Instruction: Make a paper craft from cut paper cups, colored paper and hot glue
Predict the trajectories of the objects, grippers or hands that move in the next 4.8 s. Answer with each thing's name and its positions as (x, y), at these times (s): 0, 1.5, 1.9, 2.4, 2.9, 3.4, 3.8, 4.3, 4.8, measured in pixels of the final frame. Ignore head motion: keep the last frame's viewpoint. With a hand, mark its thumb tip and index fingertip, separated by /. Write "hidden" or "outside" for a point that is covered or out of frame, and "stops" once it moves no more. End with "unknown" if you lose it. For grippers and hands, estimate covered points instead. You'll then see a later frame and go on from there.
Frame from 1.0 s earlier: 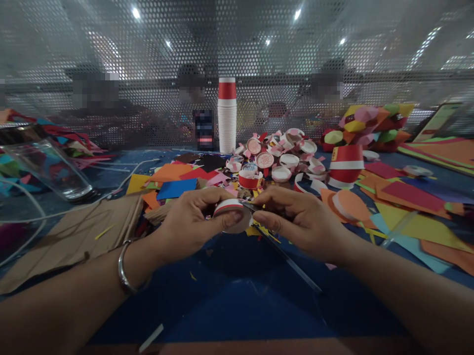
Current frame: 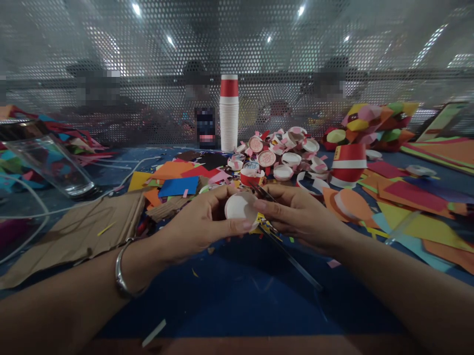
cut paper cup base: (241, 210) (234, 194) (238, 194) (231, 191) (234, 192) (234, 192) (235, 195) (234, 199) (232, 201)
small scissors: (259, 192) (258, 188) (256, 191) (252, 195) (250, 204) (250, 205) (247, 210) stops
left hand: (259, 226)/(252, 211) (227, 175)/(244, 192) (237, 186)/(243, 187) (240, 215)/(238, 178) (240, 214)/(240, 180) (235, 210)/(238, 179) (240, 214)/(243, 183) (237, 218)/(244, 186) (234, 219)/(243, 188)
right hand: (250, 203)/(253, 208) (258, 189)/(253, 194) (255, 194)/(255, 195) (251, 201)/(250, 200) (244, 217)/(241, 211) (244, 215)/(242, 213) (244, 217)/(242, 217) (245, 218)/(246, 222) (245, 218)/(248, 223)

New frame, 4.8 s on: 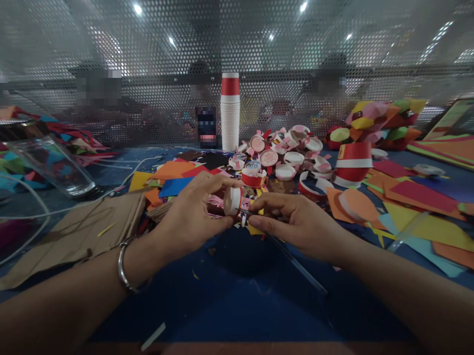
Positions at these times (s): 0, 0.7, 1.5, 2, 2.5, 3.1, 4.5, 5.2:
cut paper cup base: (233, 201) (235, 202) (236, 201) (235, 200) (244, 220) (250, 228) (237, 203) (240, 211)
small scissors: (248, 212) (250, 214) (253, 208) (253, 209) (261, 194) (266, 202) (260, 198) (260, 205)
left hand: (235, 220)/(244, 188) (245, 222)/(243, 189) (239, 219)/(244, 189) (237, 215)/(246, 191) (253, 202)/(252, 222) (262, 217)/(252, 232) (245, 204)/(250, 204) (249, 215)/(254, 217)
right hand: (246, 219)/(249, 224) (246, 220)/(248, 226) (249, 215)/(250, 218) (247, 218)/(253, 224) (255, 200)/(260, 204) (247, 214)/(265, 217) (253, 206)/(255, 210) (254, 219)/(259, 213)

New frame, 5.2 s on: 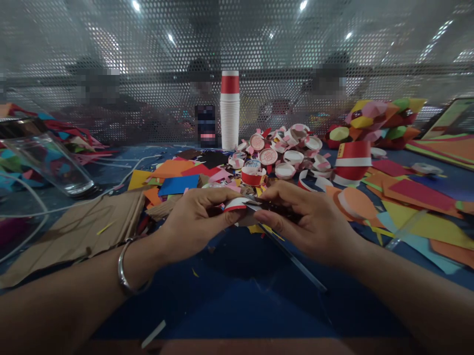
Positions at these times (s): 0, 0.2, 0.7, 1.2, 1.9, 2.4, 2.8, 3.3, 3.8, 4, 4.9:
cut paper cup base: (240, 209) (241, 210) (241, 210) (238, 204) (244, 208) (240, 221) (226, 234) stops
small scissors: (259, 203) (260, 204) (257, 201) (259, 193) (261, 191) (259, 191) (261, 188) (261, 189) (260, 195) (261, 196) (262, 184)
blue paper square: (179, 184) (179, 184) (179, 184) (179, 184) (179, 184) (179, 184) (179, 184) (179, 184) (179, 184) (176, 180) (233, 180)
left hand: (249, 213)/(254, 215) (248, 215)/(253, 215) (249, 212)/(253, 212) (248, 203)/(249, 198) (241, 194)/(251, 197) (245, 226)/(249, 213) (233, 212)/(227, 217) (190, 177)/(191, 177) (174, 187)/(175, 176) (176, 193)/(181, 179) (240, 199)/(236, 188)
right hand: (253, 217)/(258, 211) (255, 215)/(260, 215) (254, 208)/(258, 214) (258, 187)/(261, 202) (254, 190)/(264, 208) (253, 193)/(259, 205) (255, 190)/(262, 199) (257, 196)/(267, 198) (254, 205)/(264, 204) (252, 206)/(262, 203) (256, 191)/(259, 193)

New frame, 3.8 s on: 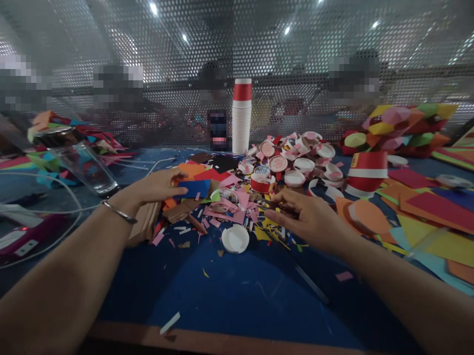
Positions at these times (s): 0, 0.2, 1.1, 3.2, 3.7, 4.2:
small scissors: (270, 203) (270, 204) (272, 193) (279, 205) stops
blue paper square: (194, 188) (193, 188) (244, 194) (185, 187) stops
left hand: (188, 190)/(188, 178) (190, 195)/(194, 182) (250, 207)/(247, 195) unknown
right hand: (263, 213)/(273, 211) (261, 213)/(271, 210) (266, 200)/(269, 200) (265, 206)/(276, 213) stops

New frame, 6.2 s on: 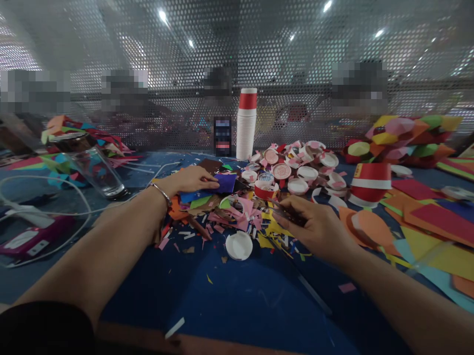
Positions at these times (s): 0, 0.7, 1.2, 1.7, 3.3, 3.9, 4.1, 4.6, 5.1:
small scissors: (285, 210) (284, 211) (284, 211) (286, 211) (287, 209) (287, 201) (288, 198) (288, 198) (298, 189)
purple paper square: (224, 182) (224, 183) (225, 184) (213, 156) (192, 158) (223, 170) (244, 190) (259, 193) (269, 184)
purple paper square: hidden hidden hidden hidden hidden hidden hidden (258, 172) (214, 180)
left hand: (220, 188)/(218, 185) (219, 192)/(220, 179) (217, 192)/(222, 174) (215, 173)/(211, 149) (190, 159)/(186, 146) (225, 178)/(224, 167) (241, 203)/(237, 194) (242, 208)/(230, 200) (218, 180)/(212, 174)
right hand: (276, 216)/(277, 217) (274, 216)/(276, 218) (274, 215)/(278, 218) (275, 215)/(279, 218) (275, 211)/(282, 214) (273, 204)/(282, 211) (274, 203)/(278, 203) (275, 202)/(283, 205) (285, 193)/(291, 202)

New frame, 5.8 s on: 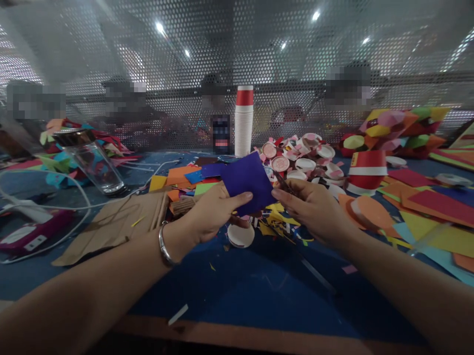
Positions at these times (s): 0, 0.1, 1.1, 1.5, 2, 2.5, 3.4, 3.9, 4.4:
small scissors: (284, 184) (283, 183) (265, 200) (265, 205) (266, 208) (267, 208) (270, 213) hidden hidden
purple paper square: (247, 183) (243, 180) (236, 184) (238, 185) (238, 187) (239, 187) (238, 191) (241, 195) (246, 199)
left hand: (260, 194)/(262, 192) (255, 190)/(259, 189) (245, 190)/(253, 186) (248, 193)/(256, 186) (251, 193)/(254, 179) (251, 194)/(259, 186) (259, 201)/(259, 194) (265, 207)/(260, 198) (269, 211)/(264, 208)
right hand: (269, 190)/(280, 199) (270, 188)/(280, 199) (268, 188)/(283, 216) (268, 189)/(286, 217) (268, 189)/(288, 219) (267, 190)/(287, 221) (267, 192)/(283, 220) (267, 192)/(289, 221) (267, 192)/(287, 221)

